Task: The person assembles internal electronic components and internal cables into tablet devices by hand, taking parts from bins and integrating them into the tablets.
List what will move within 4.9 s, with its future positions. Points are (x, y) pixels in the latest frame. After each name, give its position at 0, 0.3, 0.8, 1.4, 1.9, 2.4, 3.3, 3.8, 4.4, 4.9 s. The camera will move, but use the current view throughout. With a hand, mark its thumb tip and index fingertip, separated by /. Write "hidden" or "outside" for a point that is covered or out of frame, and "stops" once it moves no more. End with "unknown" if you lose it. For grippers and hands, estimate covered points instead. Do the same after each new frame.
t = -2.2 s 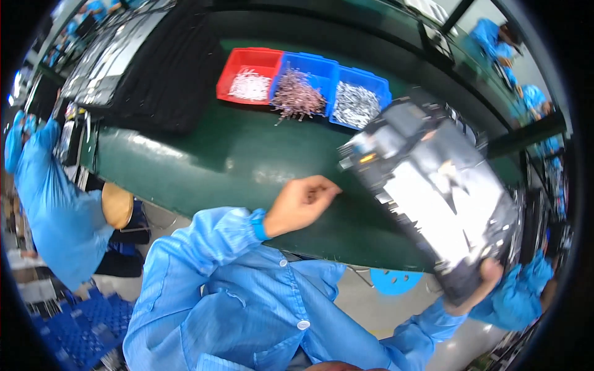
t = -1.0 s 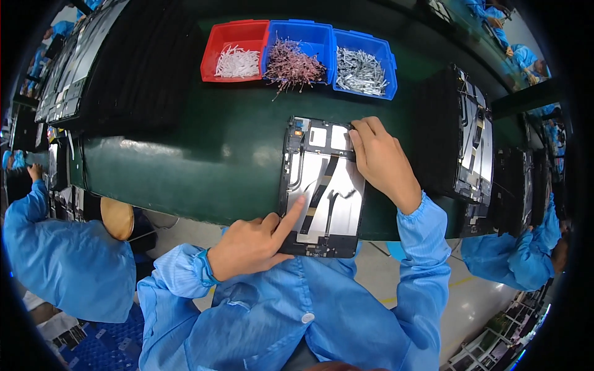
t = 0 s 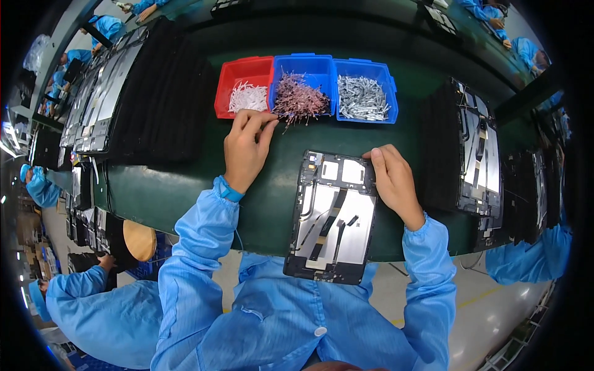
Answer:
thin wire with small connector: (281, 120) (274, 111) (299, 149) (311, 191) (303, 183) (303, 185) (301, 187) (304, 185) hidden hidden
left hand: (274, 124)/(272, 116) (268, 117)/(267, 111) (289, 148)/(293, 145) (302, 191)/(303, 184) (292, 184)/(291, 180) (297, 187)/(293, 186) (295, 188)/(292, 187) (298, 188)/(292, 185) (305, 186)/(297, 183) (304, 181)/(298, 180)
right hand: (376, 150)/(371, 157) (377, 150)/(371, 157) (332, 178)/(334, 159) (321, 198)/(322, 191) (315, 192)/(320, 190) (315, 193)/(317, 189) (313, 193)/(316, 191) (320, 192)/(325, 192) (354, 108)/(357, 109) (348, 114)/(351, 112)

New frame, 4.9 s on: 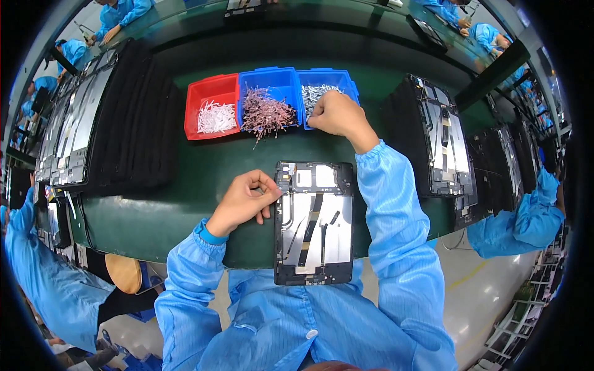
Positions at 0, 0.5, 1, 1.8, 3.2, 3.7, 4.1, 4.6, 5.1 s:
tablet assembly on black foam pad: (314, 222) (314, 222) (314, 222) (314, 222) (289, 174) (276, 171) (276, 173) stops
small silver button strip: hidden (331, 110) (290, 172) (321, 150) (327, 230) (303, 225) (299, 228) (305, 227) (305, 223)
left hand: (280, 192)/(274, 192) (278, 188)/(274, 189) (281, 166)/(283, 167) (208, 117)/(212, 117) (288, 215)/(285, 189) (286, 208)/(274, 185) (288, 209)/(267, 184) (287, 211)/(270, 184) (292, 210)/(271, 182)
right hand: (314, 122)/(317, 120) (336, 110)/(336, 110) (300, 178)/(304, 175) (323, 157)/(325, 156) (333, 232)/(337, 223) (307, 222)/(309, 217) (303, 226)/(308, 222) (308, 225)/(315, 223) (309, 214)/(309, 215)

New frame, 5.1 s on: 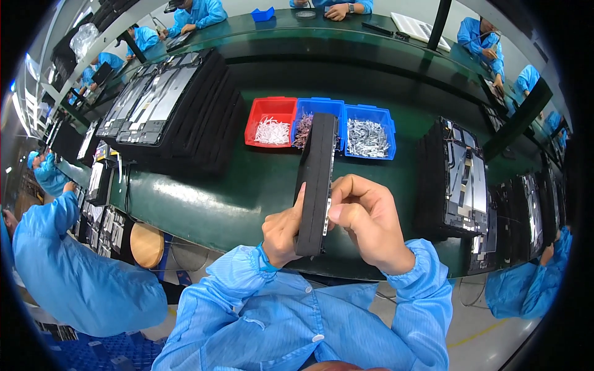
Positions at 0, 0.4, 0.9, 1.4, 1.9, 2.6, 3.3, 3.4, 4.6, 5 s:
tablet assembly on black foam pad: (317, 184) (322, 187) (324, 183) (294, 178) (333, 201) (345, 198) (358, 189) (375, 188) (470, 178) (471, 173)
left hand: (320, 217)/(308, 186) (324, 219)/(311, 186) (321, 220)/(313, 185) (302, 218)/(300, 203) (313, 186)/(317, 179) (326, 210)/(302, 172) (343, 261)/(326, 192) (346, 267)/(333, 192) (320, 235)/(324, 203) (316, 224)/(319, 206)
right hand: (331, 210)/(332, 210) (338, 208)/(339, 201) (337, 242)/(345, 202) (380, 161)/(373, 145) (392, 204)/(389, 192) (402, 202)/(401, 192) (411, 199)/(415, 189) (428, 209)/(432, 197) (496, 182)/(495, 180) (478, 136)/(472, 141)

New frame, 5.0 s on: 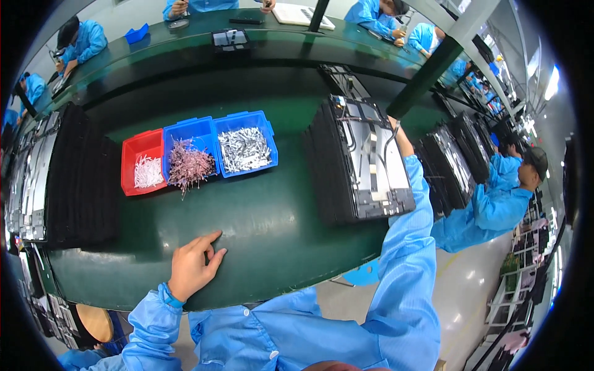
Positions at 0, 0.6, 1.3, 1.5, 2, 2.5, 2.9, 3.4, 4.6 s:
tablet assembly on black foam pad: (346, 83) (346, 83) (346, 83) (333, 75) (362, 62) (400, 109) (268, 244) (263, 252) (246, 258)
thin wire with small connector: hidden hidden hidden hidden (189, 186) (170, 220) (181, 232) hidden (182, 235)
left hand: (222, 255)/(218, 236) (221, 237)/(218, 228) (193, 201)/(183, 192) (192, 197)/(183, 190) (190, 192)/(188, 192) (171, 229)/(169, 225) (175, 239)/(175, 235) (211, 279)/(192, 223) (172, 237)/(169, 222)
right hand: (374, 108)/(368, 114) (296, 110)/(292, 117) (331, 90)/(324, 97) (347, 86)/(340, 93) (396, 79)/(393, 80) (466, 182)/(467, 164) (328, 289)/(341, 257) (317, 306)/(322, 291) (296, 282)/(307, 262)

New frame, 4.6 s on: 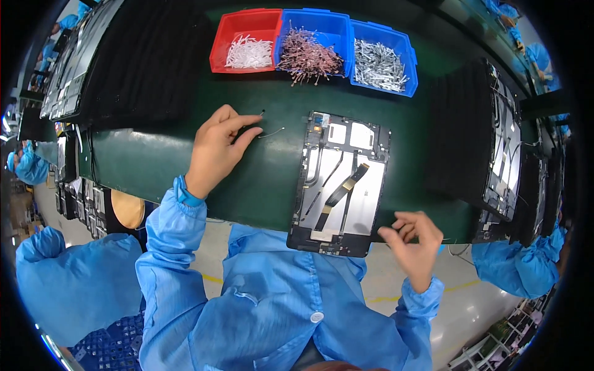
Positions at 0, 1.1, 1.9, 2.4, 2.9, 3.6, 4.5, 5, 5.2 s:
thin wire with small connector: (272, 133) (312, 168) (317, 173) (316, 175) (314, 160) (304, 150) stops
left hand: (258, 132)/(260, 114) (301, 171)/(307, 165) (311, 171)/(314, 168) (307, 173)/(308, 165) (294, 162)/(297, 143) (300, 149)/(294, 150) stops
right hand: (376, 233)/(397, 217) (324, 178)/(325, 166) (323, 182)/(326, 174) (326, 182)/(328, 176) (325, 167)/(329, 162) (320, 159)/(321, 153) (314, 161)/(323, 156) (314, 161)/(323, 157) (319, 157)/(324, 154)

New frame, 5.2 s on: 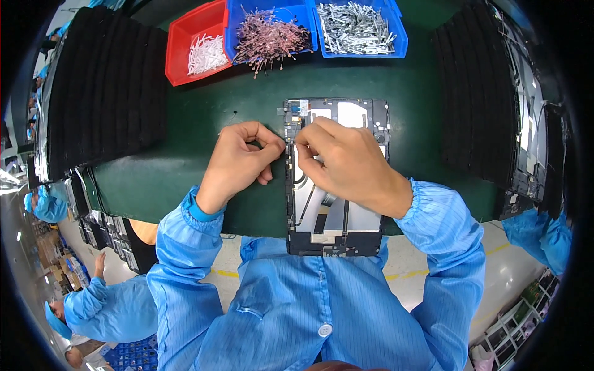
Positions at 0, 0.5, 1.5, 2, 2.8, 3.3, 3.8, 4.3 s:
thin wire with small connector: (291, 144) (298, 140) (300, 127) (306, 129) (306, 127) (304, 124) hidden hidden
left hand: (281, 146)/(277, 148) (289, 141)/(279, 138) (298, 140)/(286, 139) (297, 141)/(287, 138) (296, 137)/(287, 136) (295, 136)/(288, 133) (293, 130)/(289, 123) (298, 122)/(297, 117)
right hand: (305, 150)/(310, 146) (313, 147)/(321, 144) (319, 112)/(310, 102) (327, 120)/(330, 115) (326, 120)/(327, 114) (319, 112)/(321, 104) (331, 96)/(333, 89) (363, 36)/(367, 35)

